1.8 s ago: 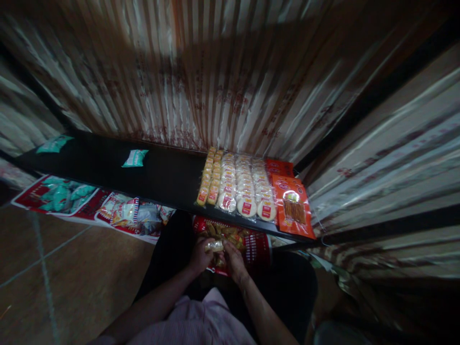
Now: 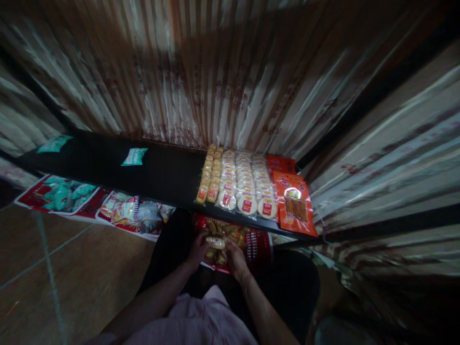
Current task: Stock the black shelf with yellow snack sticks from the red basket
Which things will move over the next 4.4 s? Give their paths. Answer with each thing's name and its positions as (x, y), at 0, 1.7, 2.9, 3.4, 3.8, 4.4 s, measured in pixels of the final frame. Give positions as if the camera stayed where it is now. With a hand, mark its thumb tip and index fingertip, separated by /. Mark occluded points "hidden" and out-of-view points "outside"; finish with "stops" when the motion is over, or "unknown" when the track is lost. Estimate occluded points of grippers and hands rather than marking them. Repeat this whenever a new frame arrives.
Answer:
yellow wrapped snack stick: (216, 242) (218, 244) (196, 220) (190, 205) (183, 195) (183, 182)
left hand: (209, 243)/(209, 234) (207, 235)/(213, 246) (192, 206)/(194, 216) (185, 200)/(187, 201) (182, 196)/(181, 194) (181, 187)/(181, 182)

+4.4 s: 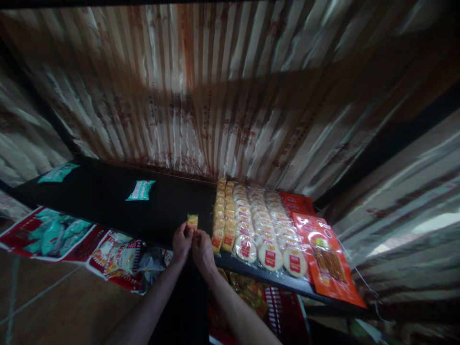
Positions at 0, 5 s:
yellow wrapped snack stick: (192, 224) (214, 185)
right hand: (197, 235)/(193, 235) (205, 198)/(204, 195)

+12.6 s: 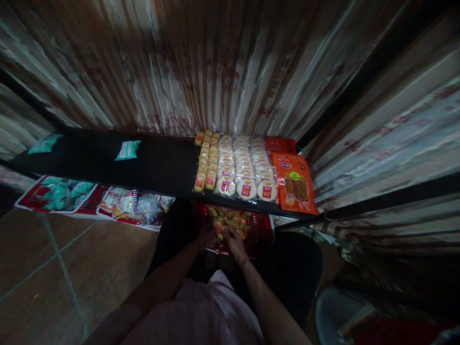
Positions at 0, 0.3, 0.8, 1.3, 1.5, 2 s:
yellow wrapped snack stick: (218, 230) (218, 231) (215, 230) (210, 218) (204, 212) (189, 194)
left hand: (220, 227)/(218, 228) (219, 228)/(214, 229) (213, 229)/(211, 229) (209, 225)/(207, 222) (204, 218)/(202, 213) (187, 199)/(186, 195)
right hand: (223, 232)/(221, 230) (223, 232)/(222, 232) (220, 229)/(220, 234) (216, 224)/(215, 227) (211, 218)/(209, 219) (194, 202)/(192, 198)

